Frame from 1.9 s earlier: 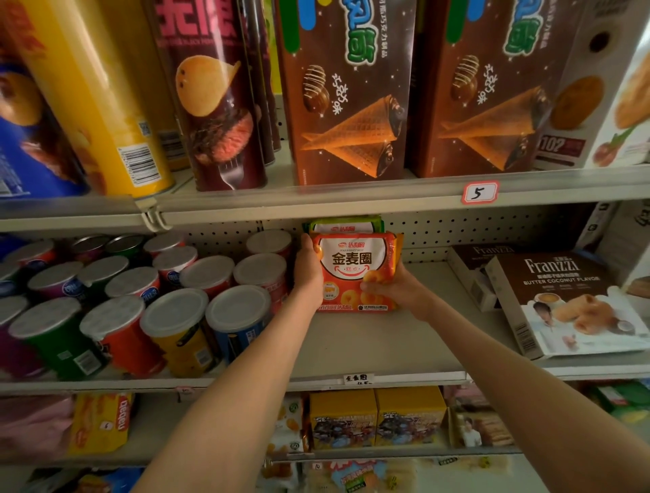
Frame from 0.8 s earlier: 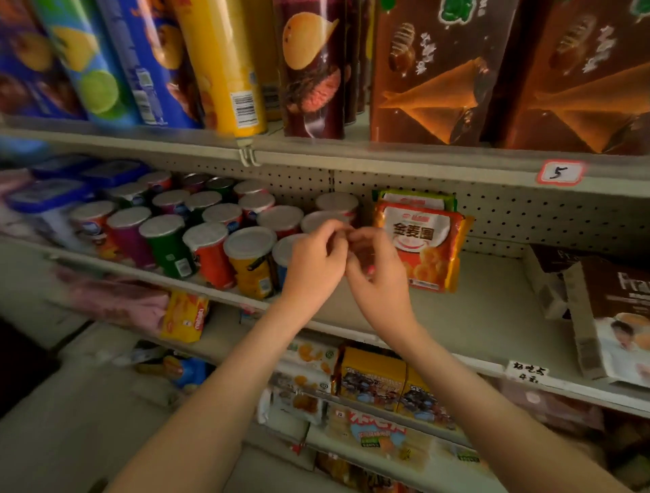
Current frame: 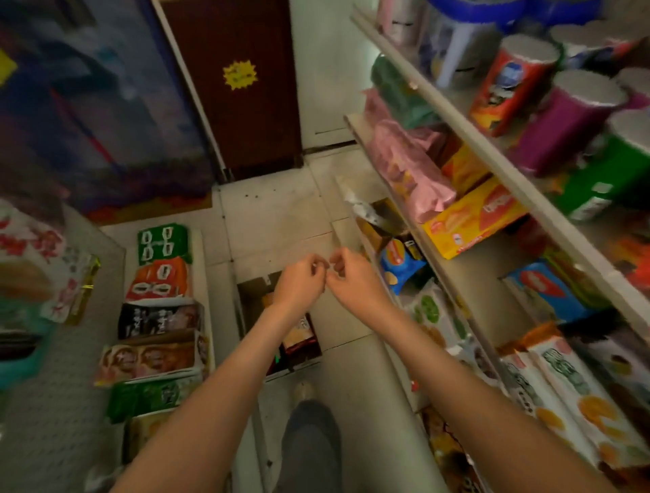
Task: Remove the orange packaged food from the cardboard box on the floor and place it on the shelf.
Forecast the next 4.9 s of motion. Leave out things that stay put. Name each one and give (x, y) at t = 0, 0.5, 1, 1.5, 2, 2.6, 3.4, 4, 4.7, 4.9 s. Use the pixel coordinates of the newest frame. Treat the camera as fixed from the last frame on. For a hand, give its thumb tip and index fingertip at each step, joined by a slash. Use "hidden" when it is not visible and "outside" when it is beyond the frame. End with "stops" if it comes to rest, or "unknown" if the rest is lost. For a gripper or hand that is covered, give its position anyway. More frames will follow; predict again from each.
orange ring biscuit pack: hidden (273, 268) (277, 296) (278, 303) (268, 280) (300, 172) (541, 257) outside outside outside
left hand: (321, 262)/(329, 265) (266, 277)/(268, 281) (273, 304)/(266, 305) (266, 303)/(267, 313) (256, 287)/(255, 293) (281, 177)/(280, 193) (514, 208)/(501, 206) outside outside outside
right hand: (329, 271)/(330, 263) (294, 273)/(295, 268) (277, 300)/(285, 290) (278, 307)/(295, 298) (276, 282)/(285, 273) (318, 163)/(319, 149) (632, 202)/(617, 183) unknown

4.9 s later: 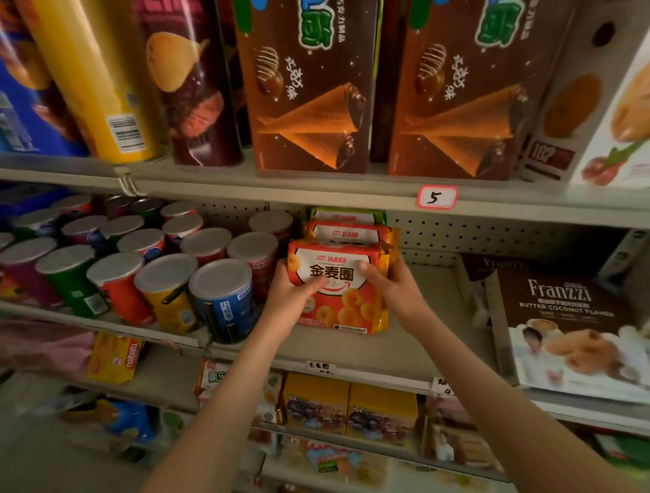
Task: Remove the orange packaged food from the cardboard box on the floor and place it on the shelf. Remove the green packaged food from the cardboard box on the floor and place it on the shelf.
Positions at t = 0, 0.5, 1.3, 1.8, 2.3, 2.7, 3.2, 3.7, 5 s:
left hand: (327, 276)/(308, 257) (322, 263)/(307, 253) (275, 314)/(271, 296) outside outside outside outside outside outside
right hand: (358, 263)/(368, 243) (350, 273)/(385, 252) (296, 332)/(296, 304) outside outside outside outside outside outside

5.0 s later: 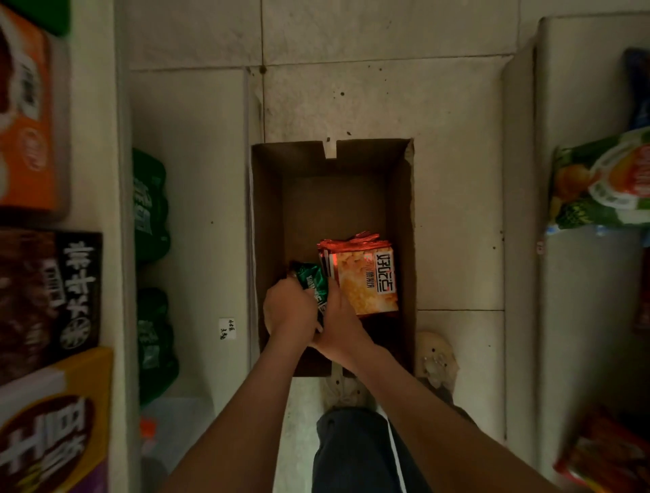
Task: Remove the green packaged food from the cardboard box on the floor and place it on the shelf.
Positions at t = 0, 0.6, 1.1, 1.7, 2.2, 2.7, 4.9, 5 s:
green walnut biscuit pack: (310, 284) (429, 289) hidden hidden hidden hidden hidden hidden
left hand: (305, 285)/(297, 291) (636, 296)/(500, 269) unknown
right hand: (295, 333)/(326, 274) (511, 416)/(518, 305) unknown

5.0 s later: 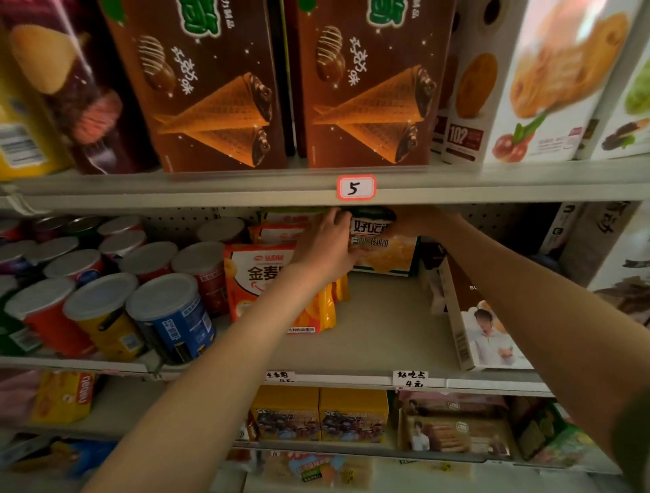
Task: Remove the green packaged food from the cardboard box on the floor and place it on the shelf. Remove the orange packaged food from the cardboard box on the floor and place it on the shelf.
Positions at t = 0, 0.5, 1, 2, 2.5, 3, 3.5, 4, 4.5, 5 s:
left hand: (362, 244)/(350, 210) (329, 280)/(325, 233) (329, 250)/(327, 241) (351, 251)/(361, 232) (326, 238)/(324, 219) (99, 444)/(98, 413) outside outside outside outside
right hand: (379, 239)/(372, 212) (375, 229)/(377, 204) (392, 220)/(374, 207) (399, 211)/(399, 209) (348, 236)/(340, 214) (101, 445)/(84, 423) outside outside outside outside

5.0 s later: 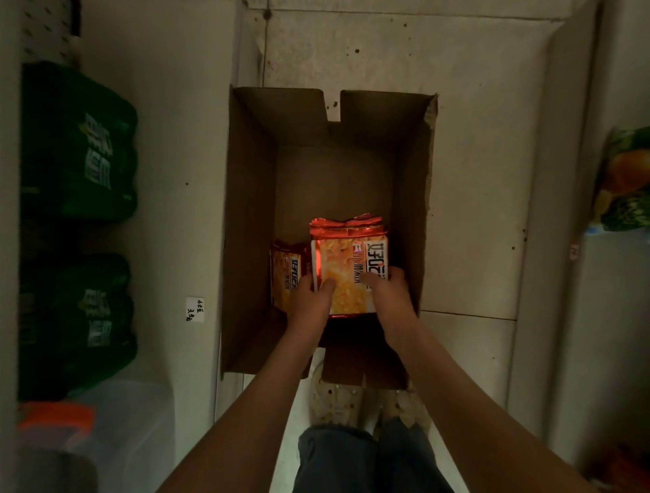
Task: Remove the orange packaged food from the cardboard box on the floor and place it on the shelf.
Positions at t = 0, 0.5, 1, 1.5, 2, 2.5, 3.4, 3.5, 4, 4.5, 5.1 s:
red-orange cashew biscuit pack: (350, 273) (342, 275) (321, 275) (312, 274) (308, 302) hidden hidden hidden hidden hidden hidden
red-orange cashew biscuit pack: (347, 222) (347, 222) (361, 249) (353, 253) (399, 270) hidden hidden hidden hidden hidden hidden
left hand: (333, 275)/(327, 271) (335, 265)/(308, 268) (305, 270)/(301, 267) (287, 270)/(295, 269) (267, 293)/(295, 293) unknown
right hand: (359, 273)/(376, 264) (369, 267)/(370, 267) (354, 257)/(364, 258) (345, 258)/(354, 259) (385, 277)/(396, 272) unknown

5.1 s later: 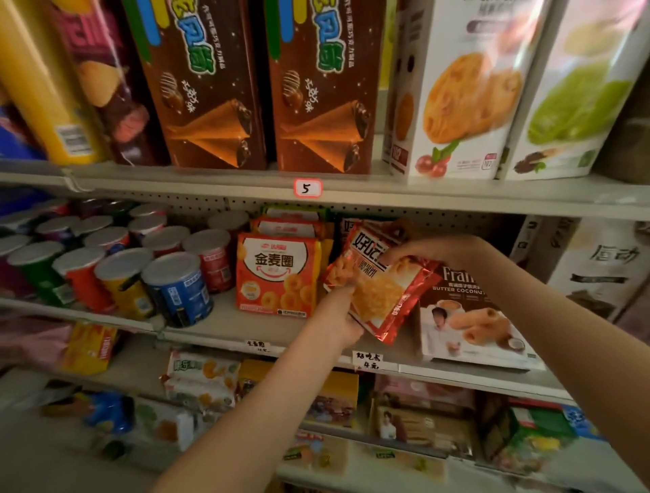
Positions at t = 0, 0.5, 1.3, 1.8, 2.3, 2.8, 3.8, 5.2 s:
red-orange cashew biscuit pack: (377, 283) (372, 287) (351, 278) (355, 272) (360, 266) (364, 273) (360, 271) (334, 275)
red-orange cashew biscuit pack: (378, 233) (380, 243) (357, 234) (361, 233) stops
left hand: (364, 279)/(372, 284) (357, 295)/(361, 285) (340, 290)/(337, 285) unknown
right hand: (380, 263)/(377, 238) (376, 242)/(370, 259) (366, 240)/(363, 229) (364, 238)/(366, 232) (365, 251)/(361, 236) (367, 258)/(363, 240) (332, 250)/(322, 221) (190, 320)/(185, 294)

